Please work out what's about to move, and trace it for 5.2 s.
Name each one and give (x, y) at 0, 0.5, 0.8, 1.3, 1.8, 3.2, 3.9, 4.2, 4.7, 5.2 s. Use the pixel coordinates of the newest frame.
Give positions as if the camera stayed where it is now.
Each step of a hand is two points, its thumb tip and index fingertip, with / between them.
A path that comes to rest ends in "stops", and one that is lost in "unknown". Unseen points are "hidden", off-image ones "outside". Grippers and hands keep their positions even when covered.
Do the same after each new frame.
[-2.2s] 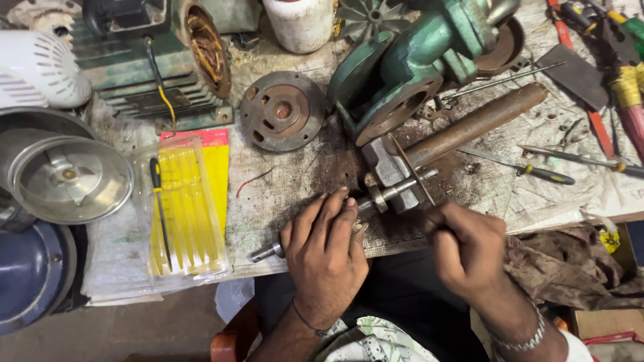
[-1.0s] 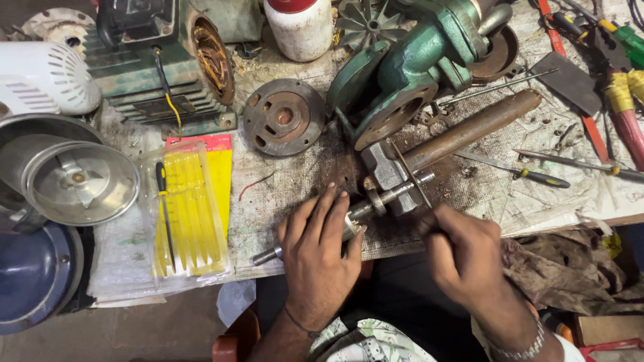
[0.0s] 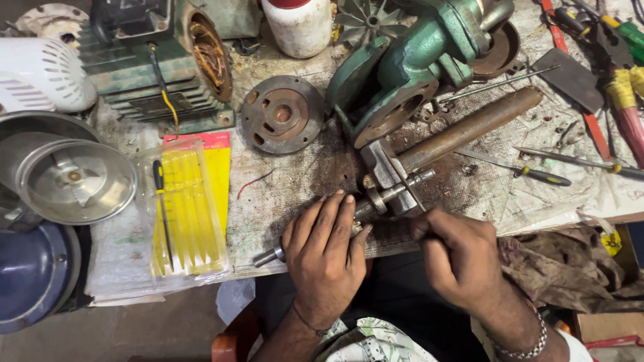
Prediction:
thin needle file: (412, 193) (410, 191) (415, 200) (406, 195) (408, 193) (414, 199) (420, 206) (409, 190) (410, 186) (408, 194)
left hand: (366, 228)/(349, 197) (363, 225)/(350, 202) (357, 224)/(351, 204) (358, 223)/(352, 206) (360, 222)/(353, 210) (363, 231)/(353, 209) (357, 225)/(351, 210) (360, 227)/(351, 212) (357, 222)/(351, 213) (357, 227)/(348, 208)
right hand: (438, 237)/(425, 235) (437, 233)/(424, 231) (442, 240)/(429, 241) (429, 234)/(416, 232) (429, 227)/(416, 227) (438, 236)/(425, 237) (440, 243)/(427, 244) (432, 229)/(418, 229) (430, 225)/(417, 225) (428, 235)/(416, 235)

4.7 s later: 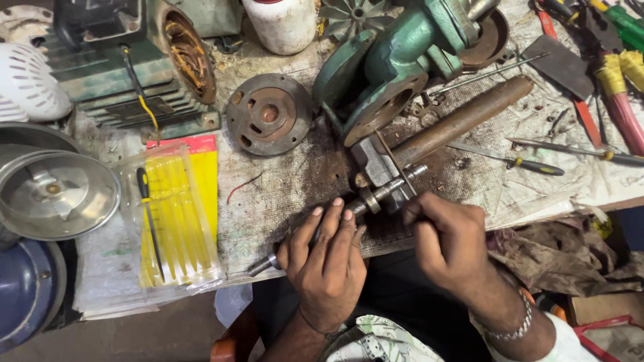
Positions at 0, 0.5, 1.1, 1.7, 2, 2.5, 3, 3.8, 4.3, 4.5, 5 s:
thin needle file: (408, 182) (406, 190) (412, 206) (413, 189) (422, 203) (424, 207) (431, 221) (408, 184) (411, 172) (429, 197) (425, 184)
left hand: (354, 222)/(348, 214) (354, 227)/(344, 209) (353, 231)/(342, 202) (354, 232)/(341, 204) (354, 232)/(341, 203) (353, 233)/(340, 202) (359, 231)/(344, 209) (354, 222)/(348, 218) (352, 221)/(348, 217) (352, 221)/(346, 215) (353, 234)/(337, 203)
right hand: (430, 222)/(417, 222) (429, 232)/(416, 232) (433, 248)/(419, 246) (438, 231)/(423, 231) (445, 244)/(430, 245) (448, 247)/(434, 249) (455, 260)/(441, 263) (435, 221)/(422, 227) (433, 209)/(420, 212) (456, 235)/(438, 240) (451, 226)/(435, 231)

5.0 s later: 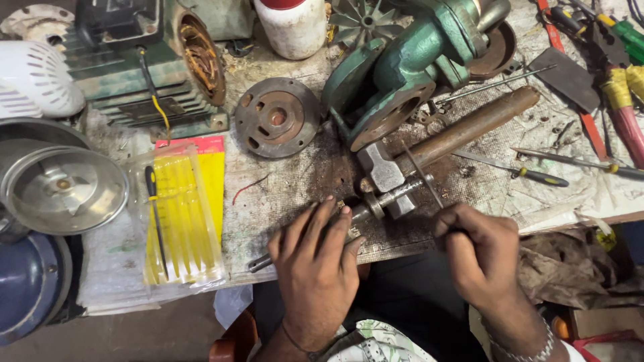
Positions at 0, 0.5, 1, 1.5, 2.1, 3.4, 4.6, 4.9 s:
thin needle file: (433, 191) (432, 200) (427, 194) (424, 189) (414, 181) (420, 184) (419, 206) (408, 225)
left hand: (358, 240)/(344, 207) (354, 239)/(340, 203) (352, 240)/(340, 204) (355, 237)/(339, 201) (346, 231)/(343, 214) (351, 240)/(339, 199) (353, 236)/(334, 192) (352, 237)/(333, 191)
right hand: (459, 235)/(442, 240) (457, 238)/(441, 243) (454, 233)/(439, 239) (453, 230)/(438, 236) (444, 219)/(428, 226) (453, 226)/(439, 233) (449, 247)/(429, 246) (439, 244)/(437, 228)

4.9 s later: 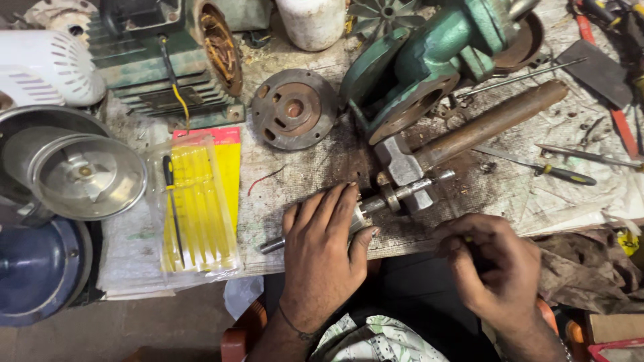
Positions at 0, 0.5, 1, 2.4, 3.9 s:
thin needle file: (427, 223) (415, 211) (403, 212) (397, 212) (379, 211)
right hand: (458, 243)/(457, 227) (429, 266)/(412, 238) (415, 267)/(416, 264) (423, 236)/(437, 207) (395, 268)/(390, 227)

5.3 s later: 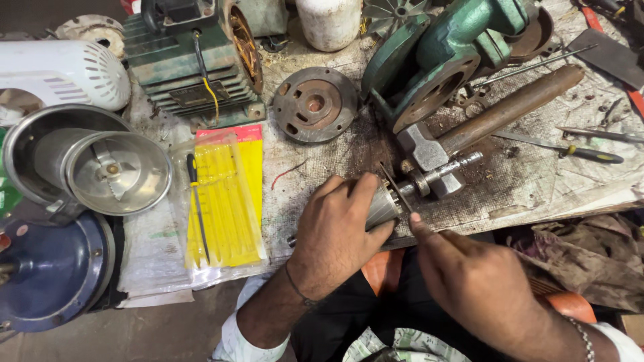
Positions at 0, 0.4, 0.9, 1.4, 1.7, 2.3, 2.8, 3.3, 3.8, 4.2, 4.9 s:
steel motor rotor with shaft: (380, 201) (383, 202) (379, 185) (379, 186) (379, 179) stops
thin needle file: (402, 199) (408, 189) (408, 184) (404, 177) (409, 179) (404, 159) (403, 159) (401, 161) (399, 168) (400, 175) (403, 176)
left hand: (391, 226)/(375, 185) (390, 227)/(378, 188) (390, 207)/(373, 169) (388, 207)/(371, 169) (386, 202)/(370, 162) (386, 201)/(371, 162) (381, 192)/(366, 156) (387, 196)/(367, 163) (388, 195)/(370, 163) (391, 189)/(364, 154) (388, 195)/(369, 156)
right hand: (425, 250)/(415, 213) (426, 245)/(418, 209) (425, 238)/(418, 204) (426, 228)/(417, 197) (424, 220)/(414, 189) (427, 207)/(417, 182) (433, 207)/(422, 179) (431, 212)/(419, 181) (429, 209)/(418, 185) (431, 215)/(420, 192) (429, 207)/(416, 180)

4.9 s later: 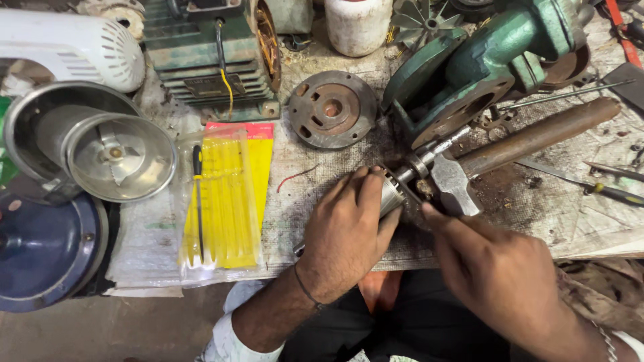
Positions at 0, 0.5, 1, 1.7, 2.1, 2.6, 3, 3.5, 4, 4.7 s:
thin needle file: (413, 195) (411, 184) (409, 179) (419, 180) (422, 188) (413, 187) (411, 179) (413, 171) (409, 179) (408, 182)
left hand: (394, 214)/(378, 170) (393, 215)/(379, 173) (394, 214)/(380, 173) (396, 212)/(380, 171) (396, 213)/(380, 170) (396, 212)/(388, 183) (394, 214)/(388, 188) (394, 220)/(385, 173) (393, 216)/(376, 179) (397, 216)/(372, 173)
right hand: (437, 232)/(426, 202) (433, 230)/(429, 210) (434, 229)/(425, 202) (446, 228)/(436, 199) (447, 232)/(437, 202) (437, 228)/(427, 202) (433, 220)/(423, 195) (434, 220)/(425, 191) (437, 230)/(425, 198) (434, 228)/(423, 203)

